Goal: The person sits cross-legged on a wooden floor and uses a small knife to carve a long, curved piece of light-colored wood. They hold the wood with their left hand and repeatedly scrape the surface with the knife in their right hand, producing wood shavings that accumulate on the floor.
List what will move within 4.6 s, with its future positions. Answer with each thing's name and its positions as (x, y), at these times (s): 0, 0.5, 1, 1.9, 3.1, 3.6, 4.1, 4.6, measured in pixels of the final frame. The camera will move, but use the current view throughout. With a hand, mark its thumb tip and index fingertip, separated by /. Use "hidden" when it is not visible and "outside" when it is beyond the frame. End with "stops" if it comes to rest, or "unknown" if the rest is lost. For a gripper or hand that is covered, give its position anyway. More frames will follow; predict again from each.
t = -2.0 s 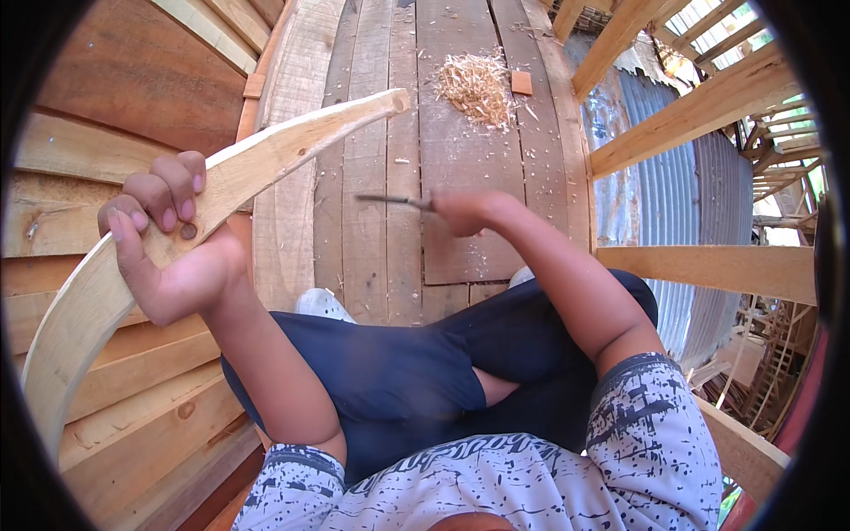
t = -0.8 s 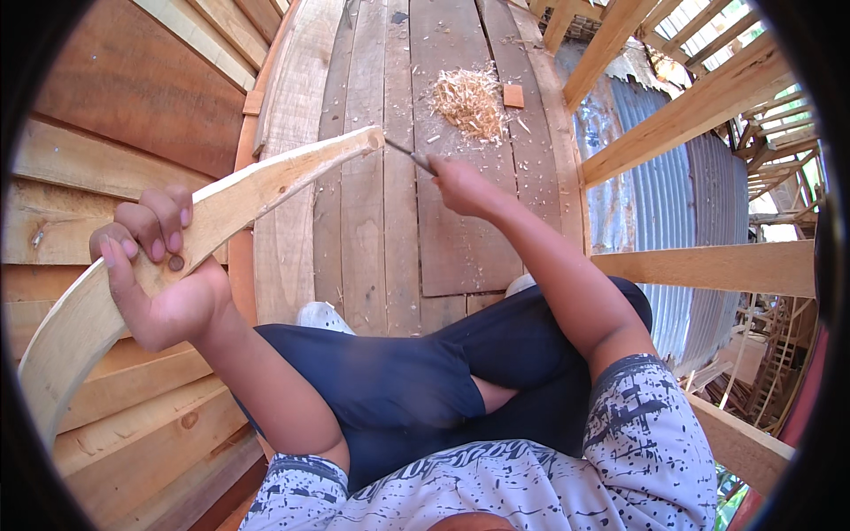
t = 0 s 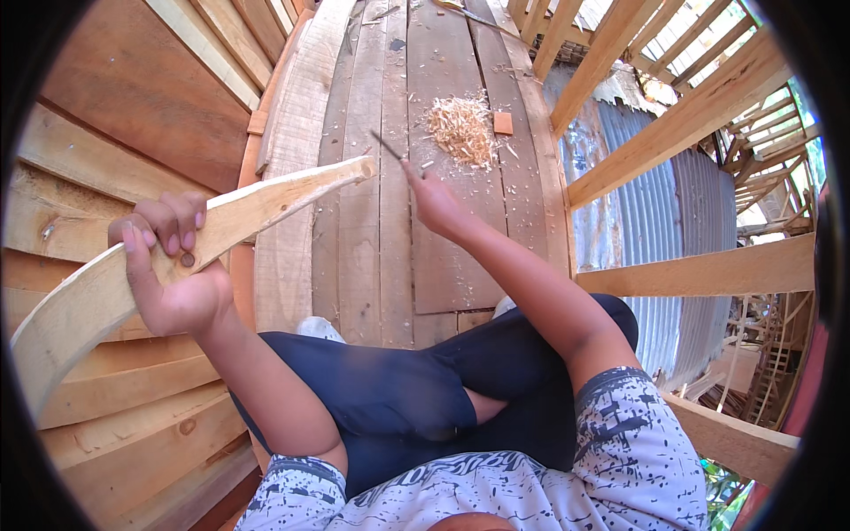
long curved light wood piece: (219, 226) (199, 242) (198, 244) (184, 235) (312, 213) stops
small carving knife: (397, 157) (393, 160) (407, 157) (465, 182) (395, 172) (427, 171) (401, 176) (410, 174)
left hand: (129, 229)/(146, 252) (126, 234)/(141, 251) (132, 224)/(150, 240) (223, 193)/(237, 212) (233, 250)/(232, 242) (221, 214)/(233, 228) (228, 218)/(234, 230) (227, 225)/(231, 232)
right hand: (425, 192)/(409, 161) (420, 200)/(405, 166) (426, 193)/(418, 159) (460, 191)/(464, 200) (406, 186)/(413, 199) (435, 187)/(445, 201) (417, 184)/(422, 196) (422, 185)/(429, 196)

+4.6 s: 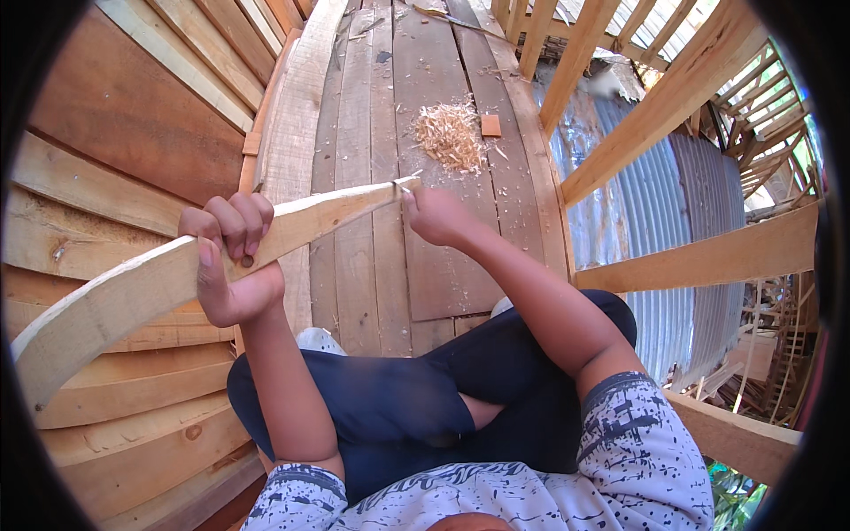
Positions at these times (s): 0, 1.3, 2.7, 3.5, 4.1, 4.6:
long curved light wood piece: (282, 227) (295, 223) (291, 229) (289, 225) (263, 236) (284, 221)
small carving knife: (397, 185) (423, 182) (419, 190) (429, 193) (430, 195) (417, 168)
left hand: (206, 244)/(214, 250) (223, 251)/(223, 252) (222, 252)/(218, 255) (214, 253)/(214, 255) (186, 271)/(192, 271) (211, 235)/(218, 246)
right hand: (409, 194)/(418, 205) (428, 191)/(434, 205) (424, 196)/(432, 205) (425, 197)/(436, 207) (435, 212)/(440, 214) (432, 182)/(444, 198)

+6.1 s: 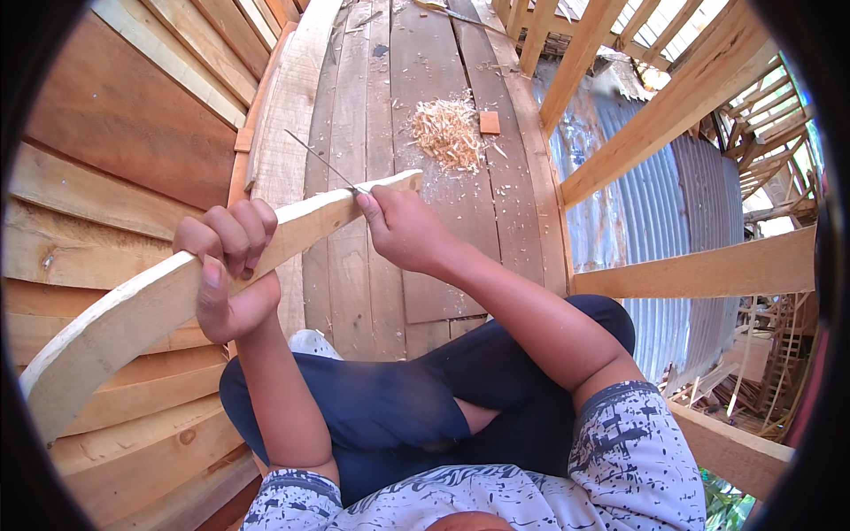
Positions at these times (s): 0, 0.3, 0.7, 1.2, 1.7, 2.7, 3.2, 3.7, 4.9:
long curved light wood piece: (284, 231) (282, 232) (280, 233) (285, 226) (288, 231) (259, 208) (250, 221) (249, 215) (266, 213)
small carving knife: (345, 181) (363, 186) (375, 185) (413, 178) (354, 184) (398, 163) (388, 168) (367, 167) (408, 170)
right hand: (382, 188)/(387, 204) (385, 191)/(391, 205) (393, 193)/(402, 207) (416, 188)/(425, 200) (385, 192)/(395, 206) (407, 178)/(416, 195) (405, 182)/(417, 198) (399, 185)/(407, 196) (412, 179)/(421, 195)

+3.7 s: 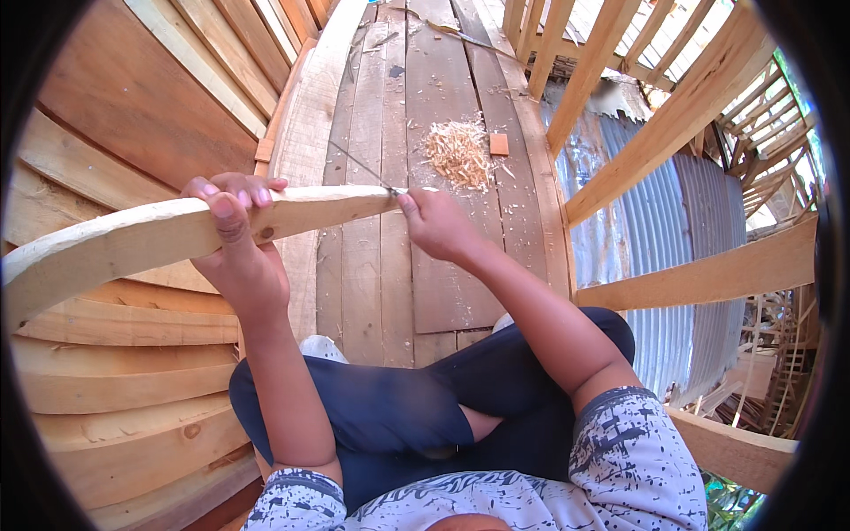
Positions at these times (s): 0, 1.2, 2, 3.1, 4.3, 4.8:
long curved light wood piece: (286, 212) (302, 212) (289, 225) (219, 274) (221, 246) (217, 252)
small carving knife: (382, 183) (420, 188) (392, 199) (400, 219) (424, 197) (389, 203)
left hand: (225, 202)/(224, 195) (231, 210)/(227, 196) (223, 209)/(223, 226) (268, 252)/(243, 262) (270, 206)/(251, 226) (252, 203)/(237, 227)
right hand: (412, 201)/(418, 213) (424, 196)/(432, 213) (414, 206)/(424, 219) (413, 231)/(425, 240) (427, 210)/(435, 222) (411, 215)/(422, 223)

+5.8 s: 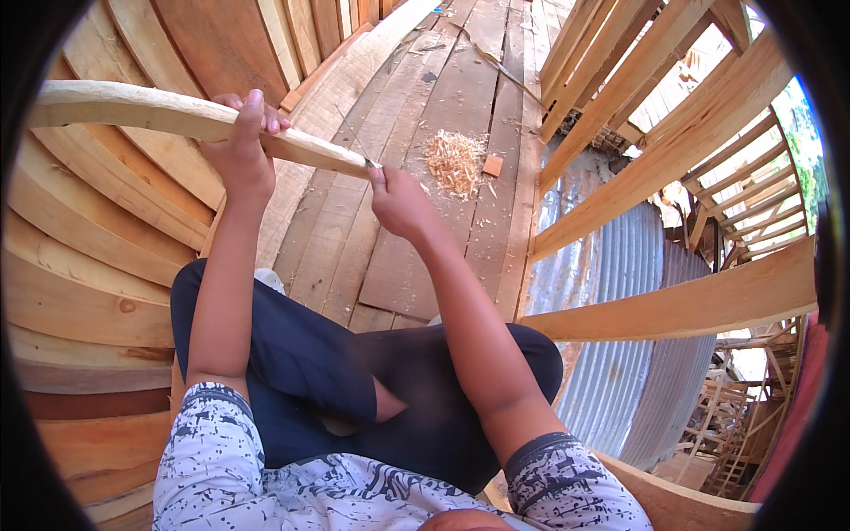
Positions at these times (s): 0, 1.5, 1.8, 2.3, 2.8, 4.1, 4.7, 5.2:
long curved light wood piece: (219, 123) (232, 116) (232, 119) (235, 128) (236, 130) (235, 130) (230, 131) (272, 136)
small carving knife: (368, 162) (399, 169) (399, 164) (412, 171) (403, 176) (411, 174) (394, 170) (398, 175)
left hand: (261, 91)/(243, 103) (263, 84)/(250, 101) (265, 85)/(253, 101) (274, 91)/(256, 103) (266, 95)/(247, 107) (266, 107)/(268, 107) (258, 108)/(260, 135) (257, 98)/(260, 122)
right hand: (390, 174)/(395, 189) (401, 181)/(405, 191) (406, 179)/(412, 191) (419, 185)/(425, 198) (414, 187)/(422, 204) (408, 178)/(415, 200) (414, 191)/(419, 207) (408, 181)/(414, 199)

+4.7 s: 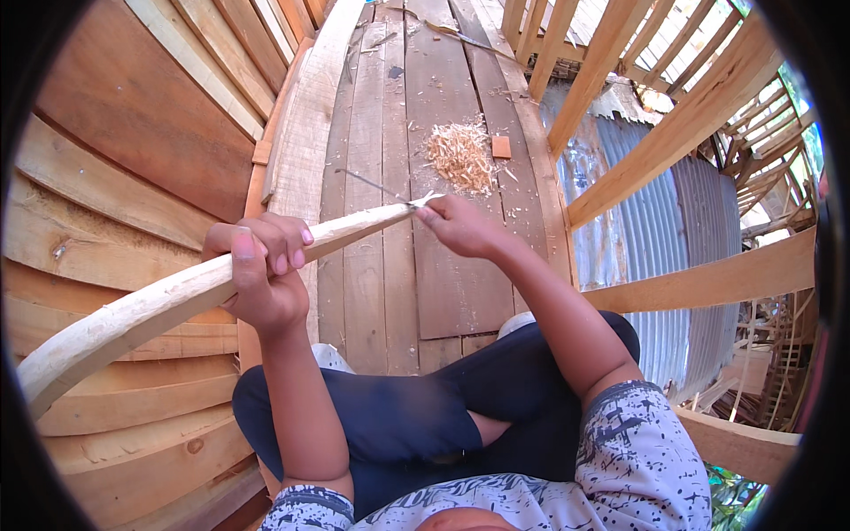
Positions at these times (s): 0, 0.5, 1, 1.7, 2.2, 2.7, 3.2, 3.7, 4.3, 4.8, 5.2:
long curved light wood piece: (223, 279) (274, 256) (295, 241) (305, 235) (314, 236) (330, 243) (339, 248) stops
small carving knife: (402, 200) (408, 204) (406, 201) (444, 196) (409, 191) (410, 208) (441, 203) (449, 201) (450, 206) (445, 209) (402, 219)
left hand: (242, 236)/(260, 263) (232, 219)/(251, 244) (226, 212)/(244, 244) (228, 209)/(249, 240) (238, 232)/(251, 259) (259, 260)/(268, 280) (272, 278)/(276, 292) (279, 276)/(277, 289) (279, 288)/(276, 283) (293, 286)/(255, 223) (288, 284)/(274, 250)
right hand: (433, 216)/(442, 229) (422, 209)/(434, 223) (416, 212)/(423, 223) (437, 207)/(446, 222) (426, 206)/(435, 220) (435, 213)/(447, 221) (448, 216)/(459, 226) (449, 209)/(465, 219) (459, 210)/(472, 221) (443, 219)/(458, 235) (422, 230)/(436, 243)

